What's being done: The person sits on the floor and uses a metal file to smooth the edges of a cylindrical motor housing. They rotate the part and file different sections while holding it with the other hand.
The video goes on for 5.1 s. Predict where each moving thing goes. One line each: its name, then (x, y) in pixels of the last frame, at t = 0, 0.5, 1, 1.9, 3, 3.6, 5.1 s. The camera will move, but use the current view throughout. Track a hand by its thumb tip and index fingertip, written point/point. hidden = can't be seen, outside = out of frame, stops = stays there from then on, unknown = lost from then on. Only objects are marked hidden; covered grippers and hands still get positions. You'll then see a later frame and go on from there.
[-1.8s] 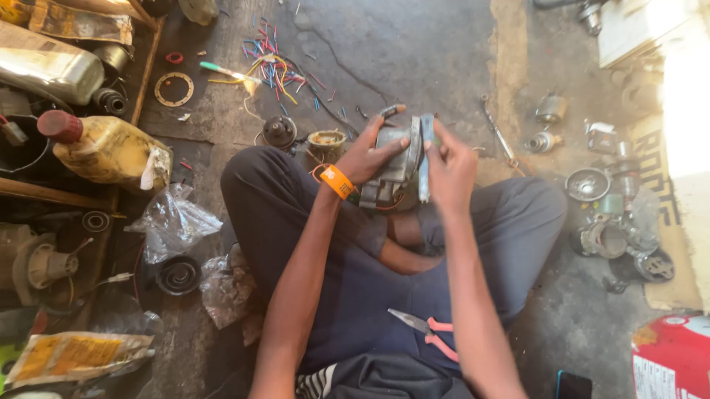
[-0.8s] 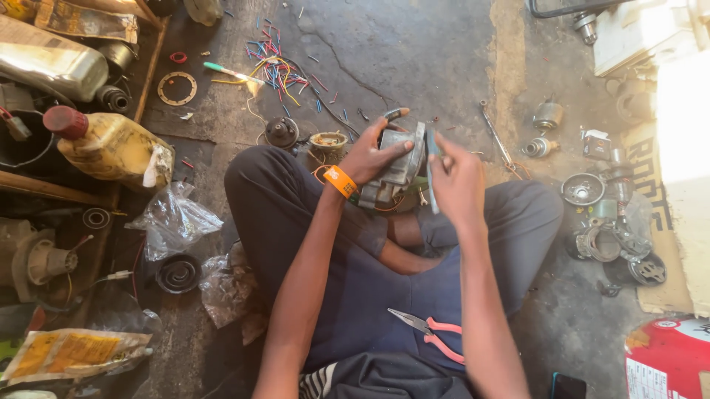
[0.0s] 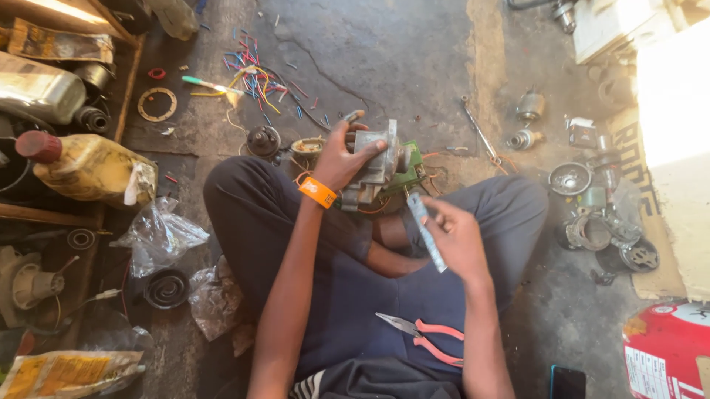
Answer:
grey metal motor housing: (372, 158) (373, 152) (374, 129) (372, 140) (377, 141) (372, 140) (380, 151)
flat blue-grey metal file: (426, 232) (439, 175) (427, 137) (404, 130) (407, 131) (418, 156) (416, 158)
left hand: (382, 143)/(362, 112) (377, 172)/(356, 115) (386, 133)/(360, 91) (373, 130)/(387, 112) (377, 120)/(375, 110) (371, 124)/(369, 118) (383, 169)/(370, 131)
right hand: (422, 222)/(419, 200) (441, 177)/(440, 161) (427, 137)/(429, 116) (406, 139)/(409, 118) (402, 141)/(406, 121) (420, 158)/(422, 143) (413, 148)/(417, 125)

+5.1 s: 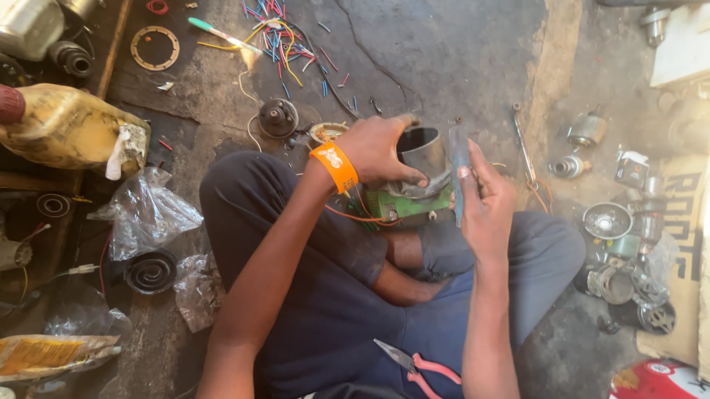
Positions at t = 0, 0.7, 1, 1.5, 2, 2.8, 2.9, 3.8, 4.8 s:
grey metal motor housing: (419, 158) (420, 160) (424, 155) (425, 157) (420, 157) (409, 153) (406, 152) (415, 157) (414, 157)
flat blue-grey metal file: (459, 174) (469, 172) (473, 165) (469, 183) (460, 183) (446, 166) (435, 163) (461, 175) (461, 173)
left hand: (421, 183)/(409, 130) (420, 183)/(409, 133) (424, 181)/(413, 137) (423, 174)/(418, 131) (420, 181)/(414, 139) (406, 176)/(409, 124) (407, 177)/(410, 124) (410, 184)/(401, 138) (409, 184)/(399, 140)
right hand: (460, 164)/(468, 134) (464, 170)/(475, 144) (467, 170)/(479, 144) (477, 166)/(490, 144) (461, 179)/(475, 152) (470, 174)/(485, 152) (472, 174)/(485, 152) (456, 177)/(470, 148) (456, 178)/(471, 149)

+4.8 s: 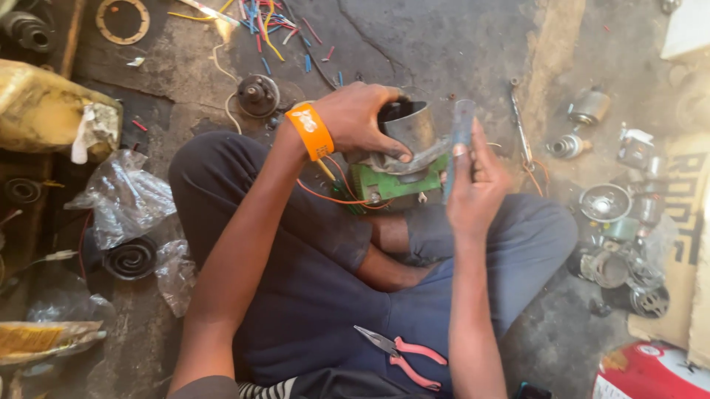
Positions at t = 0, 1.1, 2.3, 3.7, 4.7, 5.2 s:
grey metal motor housing: (407, 134) (406, 140) (408, 135) (392, 141) (395, 139) (405, 140)
flat blue-grey metal file: (457, 151) (445, 167) (483, 158) (440, 182) (431, 156) (438, 165)
left hand: (402, 162)/(392, 116) (401, 166)/(399, 111) (399, 161)/(397, 109) (390, 161)/(385, 117) (393, 162)/(375, 123) (402, 160)/(389, 120)
right hand: (451, 156)/(467, 125) (454, 151)/(471, 124) (492, 159)/(487, 152) (441, 182)/(452, 168) (433, 159)/(447, 141) (441, 156)/(453, 139)

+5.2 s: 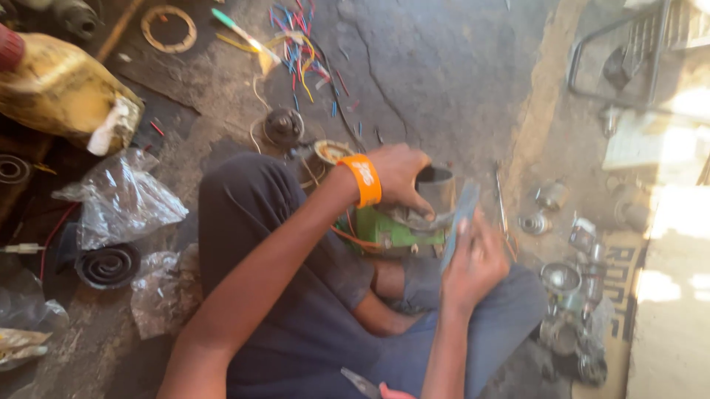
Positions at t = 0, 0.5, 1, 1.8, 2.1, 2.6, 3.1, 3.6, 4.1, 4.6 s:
grey metal motor housing: (430, 196) (433, 197) (435, 188) (434, 190) (435, 187) (432, 187) (432, 189) (431, 187) (434, 178) (435, 186)
flat blue-grey metal file: (459, 225) (463, 220) (469, 207) (451, 234) (455, 231) (464, 209) (453, 232) (454, 225) (453, 220) (456, 218)
left hand: (428, 215)/(415, 174) (428, 216)/(417, 176) (432, 217)/(422, 176) (434, 208)/(430, 164) (433, 206)/(431, 162) (427, 214)/(422, 172) (434, 208)/(432, 163) (430, 207)/(426, 164) (437, 207)/(421, 163) (436, 214)/(419, 170)
right hand: (464, 217)/(476, 204) (466, 216)/(479, 201) (465, 219)/(478, 203) (461, 216)/(473, 200) (463, 212)/(476, 196) (458, 224)/(469, 214) (461, 214)/(477, 198) (455, 220)/(469, 206) (458, 216)/(479, 201) (464, 209)/(485, 192)

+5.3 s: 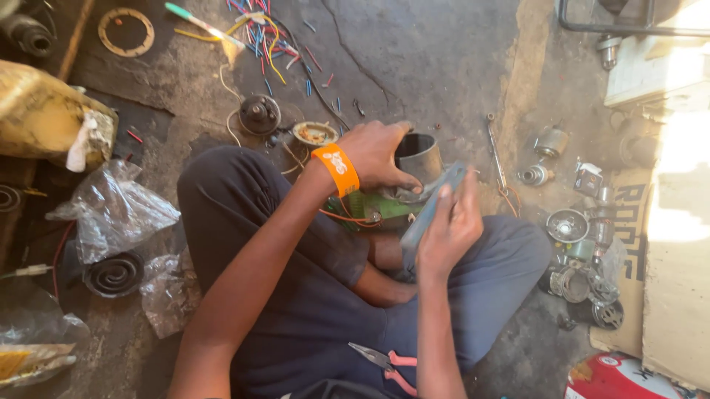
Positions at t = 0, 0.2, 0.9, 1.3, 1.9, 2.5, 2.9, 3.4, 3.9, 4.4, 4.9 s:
grey metal motor housing: (418, 164) (418, 162) (417, 167) (419, 168) (414, 169) (418, 165) (412, 163) (413, 163) (412, 168) (407, 168) (408, 176)
flat blue-grey metal file: (433, 207) (444, 191) (425, 208) (444, 201) (441, 199) (436, 198) (438, 199) (440, 210) (452, 200) (438, 214) (436, 221)
left hand: (417, 189)/(402, 137) (419, 192)/(402, 143) (420, 190)/(404, 144) (417, 194)/(402, 149) (415, 196)/(403, 149) (420, 194)/(400, 153) (410, 180)/(412, 140) (407, 177)/(402, 127) (406, 184)/(404, 127) stops
right hand: (448, 186)/(472, 165) (451, 184)/(473, 164) (442, 178)/(469, 157) (453, 189)/(478, 169) (450, 189)/(472, 168) (441, 194)/(468, 168) (443, 188)/(472, 165) (451, 191)/(473, 169) (458, 192)/(479, 167) (442, 203)/(464, 178) (442, 201)/(463, 174)

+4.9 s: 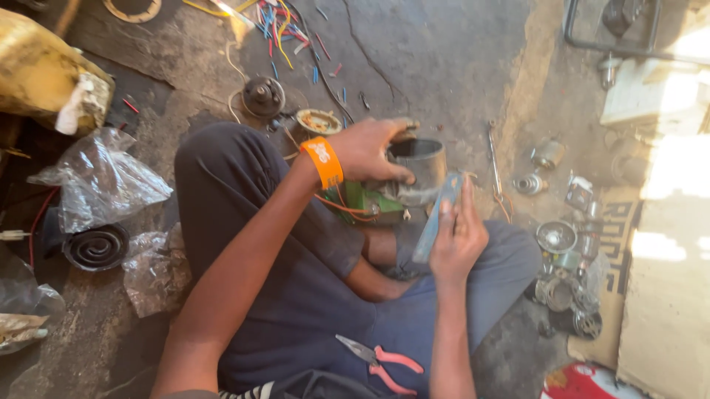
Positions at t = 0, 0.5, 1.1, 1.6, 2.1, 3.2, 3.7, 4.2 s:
flat blue-grey metal file: (438, 216) (470, 224) (441, 243) (475, 200) (462, 239) (452, 230) stops
left hand: (410, 176)/(411, 121) (410, 175)/(410, 118) (411, 177)/(415, 122) (411, 178)/(413, 125) (409, 177)/(409, 111) (423, 141)/(396, 124) (421, 143)/(381, 134) (424, 163)/(409, 128)
right hand: (447, 197)/(469, 171) (480, 216)/(492, 199) (446, 228)/(470, 203) (478, 191)/(502, 168) (468, 228)/(474, 208) (455, 225)/(460, 206) stops

